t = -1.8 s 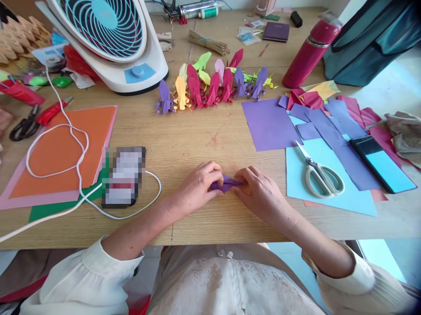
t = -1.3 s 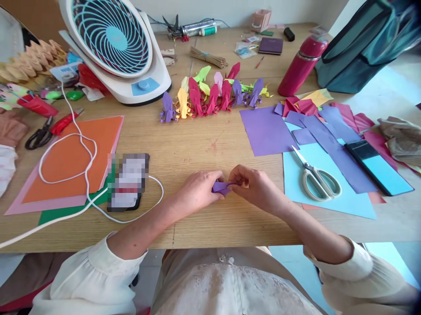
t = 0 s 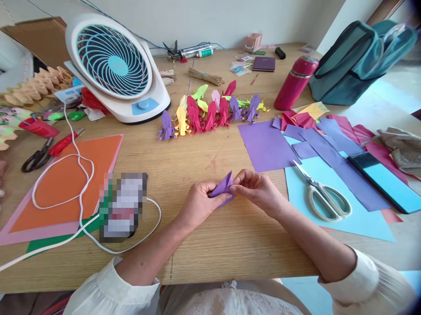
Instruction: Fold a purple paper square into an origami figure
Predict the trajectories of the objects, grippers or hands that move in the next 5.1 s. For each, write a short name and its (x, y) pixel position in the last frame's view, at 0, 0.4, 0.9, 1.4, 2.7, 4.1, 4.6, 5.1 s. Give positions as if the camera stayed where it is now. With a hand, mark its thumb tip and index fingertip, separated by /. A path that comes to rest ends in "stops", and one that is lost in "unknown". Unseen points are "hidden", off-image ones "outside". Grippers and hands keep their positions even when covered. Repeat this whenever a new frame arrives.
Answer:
left hand: (235, 195)/(227, 199) (235, 198)/(223, 203) (235, 198)/(224, 203) (234, 199)/(224, 204) (234, 199)/(218, 206) (232, 195)/(220, 205) (228, 186)/(226, 199) (228, 191)/(219, 202)
right hand: (231, 190)/(236, 188) (230, 192)/(237, 192) (230, 188)/(236, 190) (230, 185)/(235, 187) (234, 183)/(241, 188) (231, 182)/(235, 194) (230, 187)/(237, 187) (228, 186)/(233, 186)

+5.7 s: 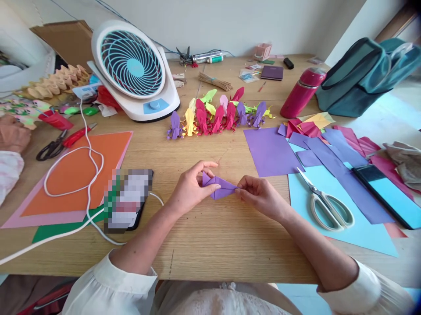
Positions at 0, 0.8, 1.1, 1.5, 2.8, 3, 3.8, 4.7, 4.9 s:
folded purple origami paper: (220, 186) (218, 176) (229, 192) (240, 182) (242, 179) (241, 179) (243, 179) (233, 187) (232, 188)
left hand: (219, 186)/(216, 168) (224, 182)/(218, 187) (234, 196)/(224, 202) (235, 203)/(228, 208) (236, 201)/(226, 207) (236, 198)/(230, 209) (236, 193)/(231, 207) (234, 197)/(219, 202) (233, 194)/(218, 202)
right hand: (233, 189)/(238, 194) (223, 198)/(227, 205) (228, 188)/(232, 191) (238, 178)/(243, 183) (242, 175)/(248, 183) (243, 174)/(249, 183) (245, 172)/(251, 182) (232, 184)/(235, 190) (231, 185)/(234, 191)

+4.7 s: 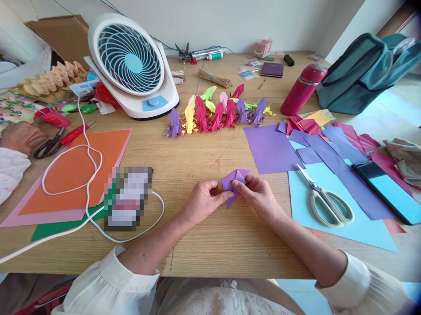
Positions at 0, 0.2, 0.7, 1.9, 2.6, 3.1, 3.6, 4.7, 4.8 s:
folded purple origami paper: (234, 184) (233, 185) (226, 174) (225, 178) (228, 185) (226, 189) (226, 181) (229, 204) (228, 209)
left hand: (235, 194)/(220, 199) (233, 191)/(218, 199) (226, 180)/(213, 192) (218, 173)/(209, 185) (225, 177)/(217, 187) (227, 180)/(220, 192) (208, 164)/(222, 175) (226, 209)/(231, 200) (228, 215)/(230, 203)
right hand: (232, 181)/(235, 187) (231, 182)/(234, 188) (221, 196)/(233, 201) (223, 201)/(238, 204) (225, 190)/(231, 196) (240, 181)/(235, 172) (236, 178)/(238, 179) (240, 198)/(235, 200) (240, 201)/(235, 206)

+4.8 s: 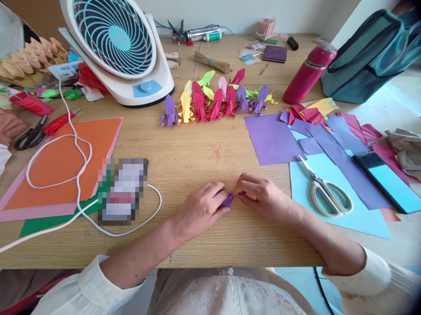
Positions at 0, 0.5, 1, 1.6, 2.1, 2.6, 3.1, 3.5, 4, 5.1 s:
left hand: (227, 207)/(230, 195) (220, 209)/(230, 198) (219, 213)/(232, 201) (218, 211)/(232, 204) (225, 205)/(228, 204) (224, 199)/(223, 204) (222, 199)/(222, 204) (222, 199)/(222, 204) (222, 200)/(225, 203) (217, 217)/(229, 203)
right hand: (240, 193)/(234, 197) (244, 212)/(235, 209) (244, 215)/(231, 204) (243, 213)/(230, 206) (243, 206)/(235, 208) (240, 199)/(241, 206) (240, 199)/(244, 205) (240, 199)/(243, 203) stops

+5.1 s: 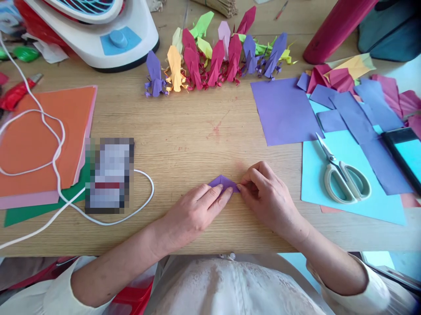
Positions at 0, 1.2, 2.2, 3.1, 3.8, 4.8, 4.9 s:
left hand: (216, 206)/(230, 191) (214, 205)/(232, 190) (218, 204)/(231, 189) (220, 209)/(227, 190) (225, 201)/(228, 195) (224, 205)/(233, 193) (227, 199)/(231, 194)
right hand: (243, 185)/(244, 189) (244, 208)/(234, 195) (241, 207)/(238, 188) (240, 205)/(232, 192) (247, 209)/(240, 196) (241, 208)/(239, 194) (242, 206)/(239, 192)

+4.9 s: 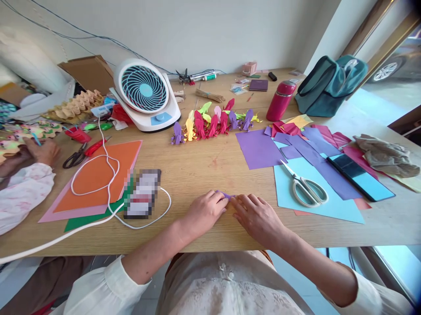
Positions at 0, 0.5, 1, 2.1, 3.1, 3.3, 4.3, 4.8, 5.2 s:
folded purple origami paper: (227, 197) (217, 211) (222, 180) (225, 181) (226, 177) stops
left hand: (223, 207)/(227, 204) (227, 203)/(226, 199) (226, 166)/(225, 168) (221, 171)/(220, 172) (221, 174)/(224, 167) (222, 174)/(226, 168) (223, 175)/(223, 174) (223, 175)/(222, 174) (222, 177)/(221, 177)
right hand: (235, 213)/(233, 203) (246, 198)/(238, 191) (222, 175)/(224, 181) (224, 176)/(223, 180) (227, 173)/(224, 179) (228, 171)/(225, 175) (226, 174)/(222, 177) stops

